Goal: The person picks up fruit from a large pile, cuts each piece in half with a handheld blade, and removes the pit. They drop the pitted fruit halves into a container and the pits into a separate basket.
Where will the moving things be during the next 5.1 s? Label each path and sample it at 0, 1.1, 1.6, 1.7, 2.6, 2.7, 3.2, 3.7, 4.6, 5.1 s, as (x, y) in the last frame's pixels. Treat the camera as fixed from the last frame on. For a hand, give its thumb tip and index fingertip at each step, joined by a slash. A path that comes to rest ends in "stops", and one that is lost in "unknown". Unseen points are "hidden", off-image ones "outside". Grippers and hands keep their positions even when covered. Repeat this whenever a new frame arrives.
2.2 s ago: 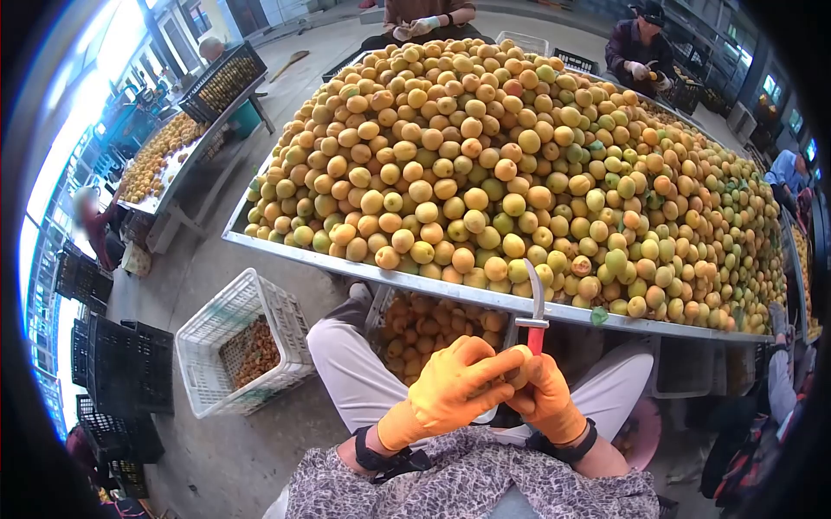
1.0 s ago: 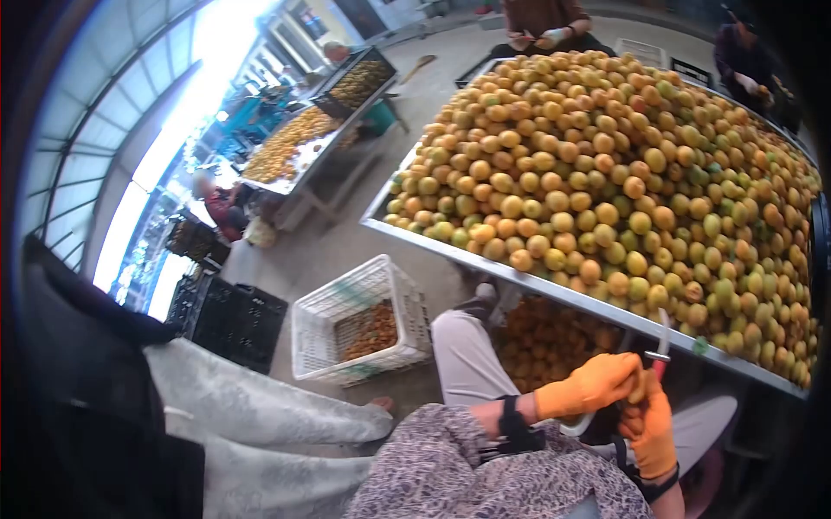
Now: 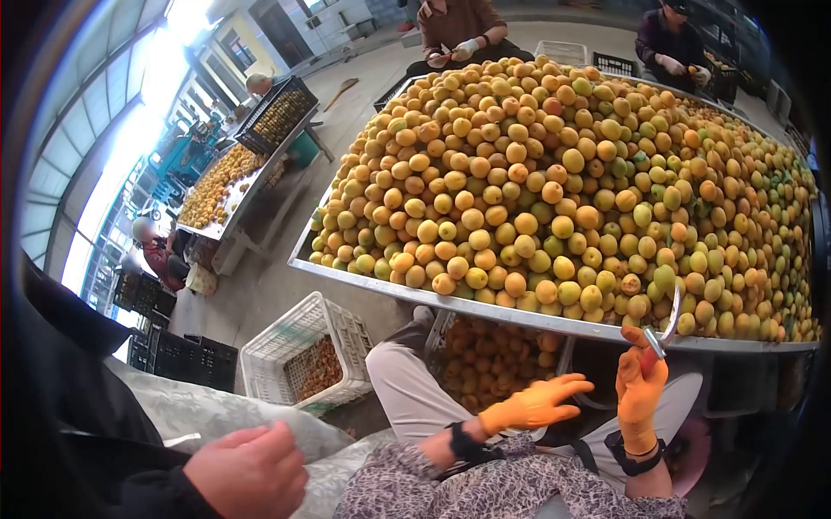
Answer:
red-handled curved pitting knife: (657, 343) (660, 339) (607, 357) (600, 358) (676, 342) (681, 337) (640, 363) (608, 387) stops
yellow-orange apricot: (444, 283) (496, 285) (534, 337) (542, 340) (594, 421) stops
left hand: (574, 408)/(588, 384) (534, 295)/(556, 285) (506, 337)/(521, 310) (513, 341)/(527, 318) (595, 385)/(634, 359) (584, 360)/(622, 352) (529, 308)/(549, 288) (532, 390)/(575, 368) (534, 363)/(578, 364) (535, 385)/(543, 381)
right hand: (622, 352)/(626, 332) (656, 357)/(642, 366) (586, 373)/(570, 378) (571, 379)/(565, 378) (472, 328)/(500, 301) (469, 317)/(497, 291) (480, 333)/(502, 314) (459, 340)/(482, 320) (474, 464)/(468, 452) (469, 462)/(463, 447)

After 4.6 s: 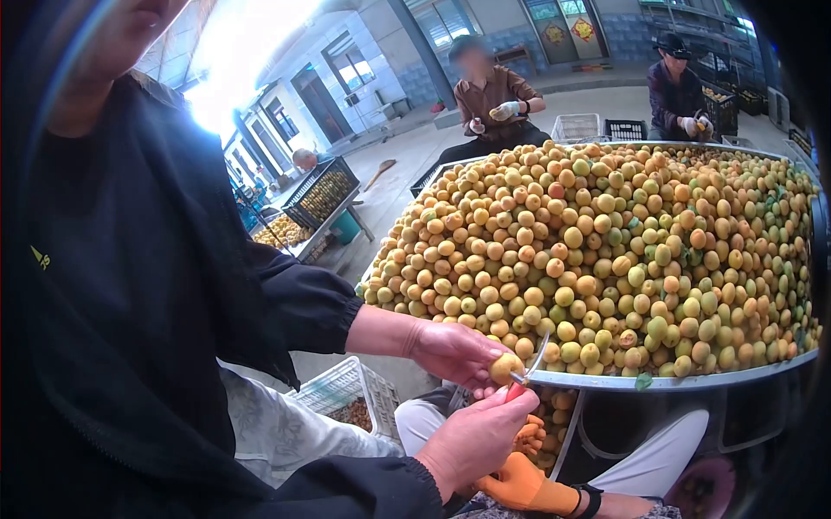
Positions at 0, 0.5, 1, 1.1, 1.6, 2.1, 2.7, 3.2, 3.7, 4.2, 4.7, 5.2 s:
red-handled curved pitting knife: (523, 379) (523, 379) (523, 379) (523, 379) (523, 379) (523, 379) (567, 425) (608, 405) (554, 409) (499, 407) (499, 428) (507, 444)
yellow-orange apricot: (505, 368) (505, 368) (505, 368) (505, 368) (505, 368) (505, 368) (488, 362) (498, 376) (462, 369) (448, 374) (468, 403) (483, 425)
left hand: (507, 384)/(537, 383) (531, 423)/(539, 421) (507, 391)/(517, 393) (474, 368)/(490, 380) (481, 343)/(499, 368) (479, 362)/(495, 370) (468, 362)/(498, 345) (482, 380)/(512, 371) (475, 385)/(508, 368) (478, 397)/(511, 376) (485, 424)/(526, 398) (487, 462)/(535, 425)
right hand: (472, 479)/(469, 472) (469, 479)/(466, 469) (469, 480)/(464, 473) (465, 477)/(460, 471) (514, 412)/(510, 397) (528, 430)/(507, 405) (577, 426)/(539, 415) (623, 423)/(592, 425) (559, 430)/(559, 420) (516, 429)/(524, 427) (517, 443)/(521, 427) (523, 456)/(519, 436)

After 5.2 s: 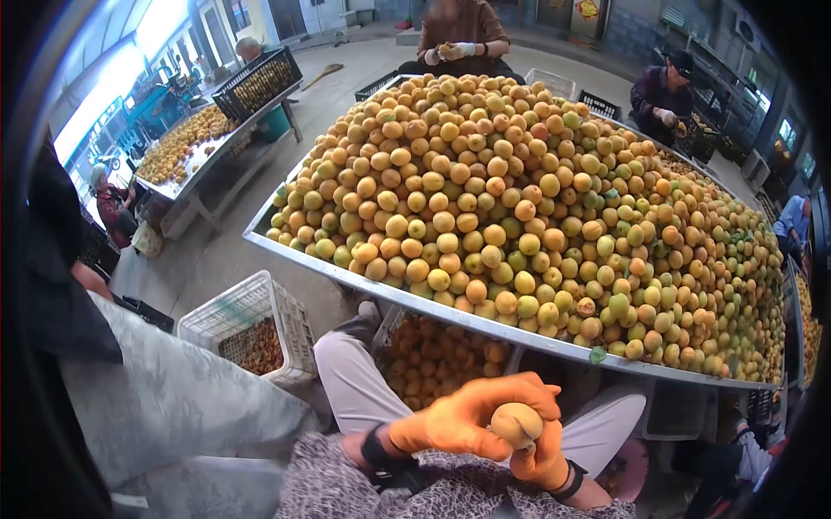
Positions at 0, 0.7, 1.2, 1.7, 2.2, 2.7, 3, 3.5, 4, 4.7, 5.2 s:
red-handled curved pitting knife: (531, 442) (530, 430) (528, 431) (534, 425) (532, 386) (499, 397) (508, 373) (544, 368) (500, 385) (477, 395) (493, 401)
yellow-orange apricot: (515, 424) (511, 424) (504, 425) (514, 423) (518, 393) (489, 397) (494, 386) (425, 375) (434, 388) (483, 399) hidden
left hand: (500, 463)/(548, 410) (515, 457)/(534, 402) (517, 441)/(523, 401) (531, 443)/(524, 400) (498, 372)/(522, 343) (495, 355)/(516, 362) (483, 360)/(498, 350) (409, 337)/(448, 358) (418, 342)/(462, 377) (467, 360)/(486, 390) (494, 383)/(498, 412)
right hand: (517, 442)/(504, 413) (522, 434)/(515, 413) (514, 435)/(514, 424) (519, 433)/(518, 419) (511, 409)/(525, 363) (485, 410)/(495, 368) (481, 399)/(495, 366) (514, 392)/(500, 360) (473, 407)/(480, 385) (474, 411)/(478, 385) (496, 412)/(500, 395)

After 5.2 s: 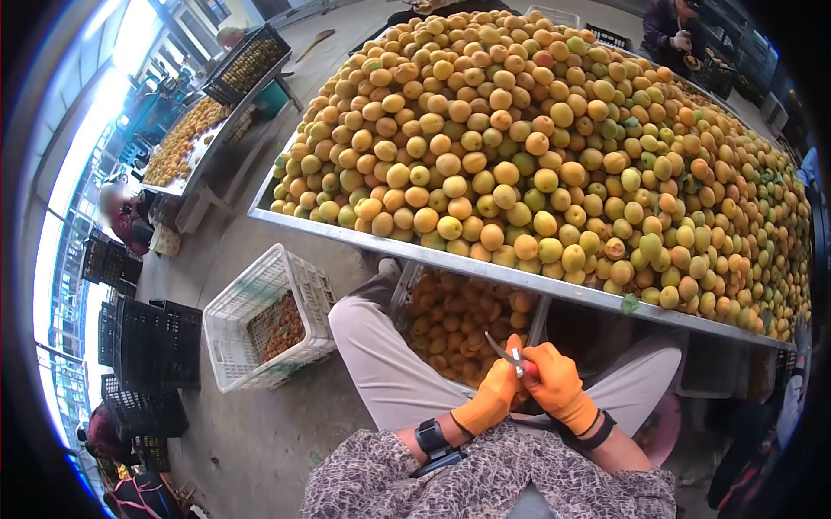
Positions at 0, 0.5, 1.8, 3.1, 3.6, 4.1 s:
red-handled curved pitting knife: (515, 362) (635, 315) (537, 341) (545, 383) (543, 387) (547, 395)
yellow apricot: hidden hidden (461, 342) (525, 349) (528, 353) (538, 372)
left hand: (516, 340)/(522, 373) (477, 332)/(473, 333) (450, 340)/(461, 324) (501, 352)/(544, 327) (513, 356)/(544, 329) (524, 378)/(556, 351)
right hand: (520, 373)/(523, 354) (629, 335)/(634, 312) (540, 364)/(536, 358) (557, 401)/(528, 392) (547, 404)/(528, 401) (539, 407)/(525, 402)

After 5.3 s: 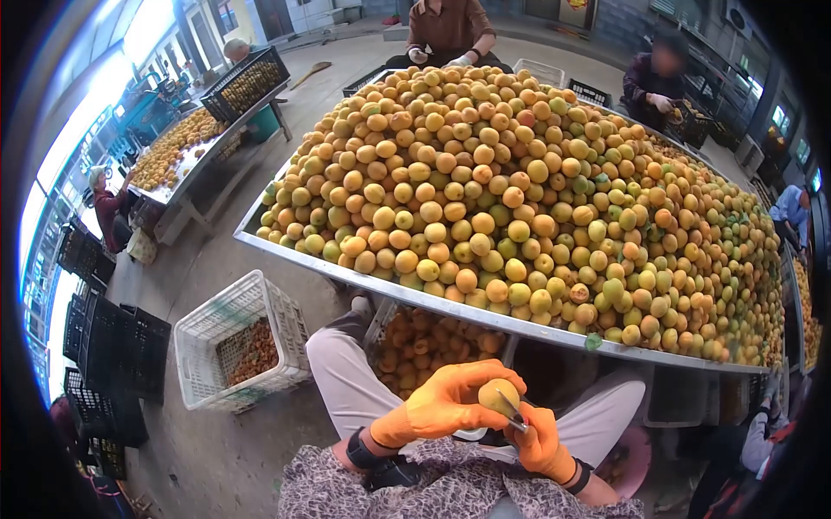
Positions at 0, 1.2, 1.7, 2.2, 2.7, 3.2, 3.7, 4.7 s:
red-handled curved pitting knife: (519, 423) (510, 388) (511, 372) (540, 336) (527, 355) (497, 384) (501, 386) (517, 387)
yellow apricot: (499, 398) (498, 392) (500, 385) (518, 374) (500, 387) (488, 394) (492, 394) (510, 399)
left hand: (504, 426)/(520, 390) (495, 369)/(515, 362) (497, 374)/(497, 347) (461, 350)/(491, 361) (482, 388)/(480, 382) (478, 390)/(479, 386) (485, 391)/(488, 387) (505, 402)/(509, 390)
right hand: (519, 429)/(510, 427) (495, 409)/(504, 370) (487, 403)/(494, 373) (536, 361)/(504, 362) (498, 393)/(491, 369) (483, 414)/(479, 380) (482, 411)/(487, 375) (502, 414)/(505, 387)

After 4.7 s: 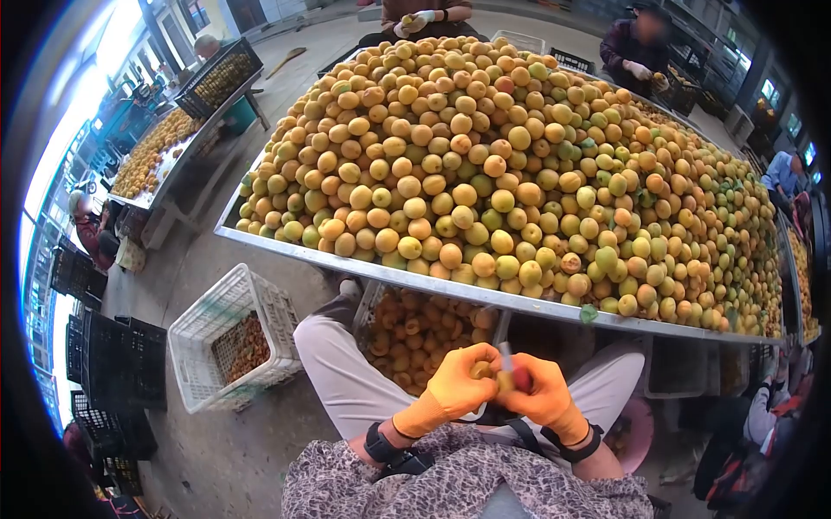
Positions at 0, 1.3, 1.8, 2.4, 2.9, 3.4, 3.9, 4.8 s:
red-handled curved pitting knife: (509, 367) (531, 346) (512, 365) (559, 351) (551, 347) (548, 344) (648, 344) (490, 346)
yellow apricot: (503, 380) (520, 379) (510, 383) (535, 383) (524, 381) (521, 374) (601, 362) (480, 354)
left hand: (498, 384)/(501, 371) (506, 370)/(517, 373) (511, 381)/(510, 379) (517, 377)/(522, 380) (510, 373)/(513, 377) (504, 371)/(502, 377) (532, 345)/(532, 355) (423, 346)/(477, 357)
right hand: (495, 396)/(496, 368) (524, 382)/(515, 365) (511, 397)/(513, 371) (541, 384)/(524, 368) (529, 379)/(514, 367) (526, 371)/(509, 362) (615, 360)/(596, 335) (480, 372)/(489, 340)

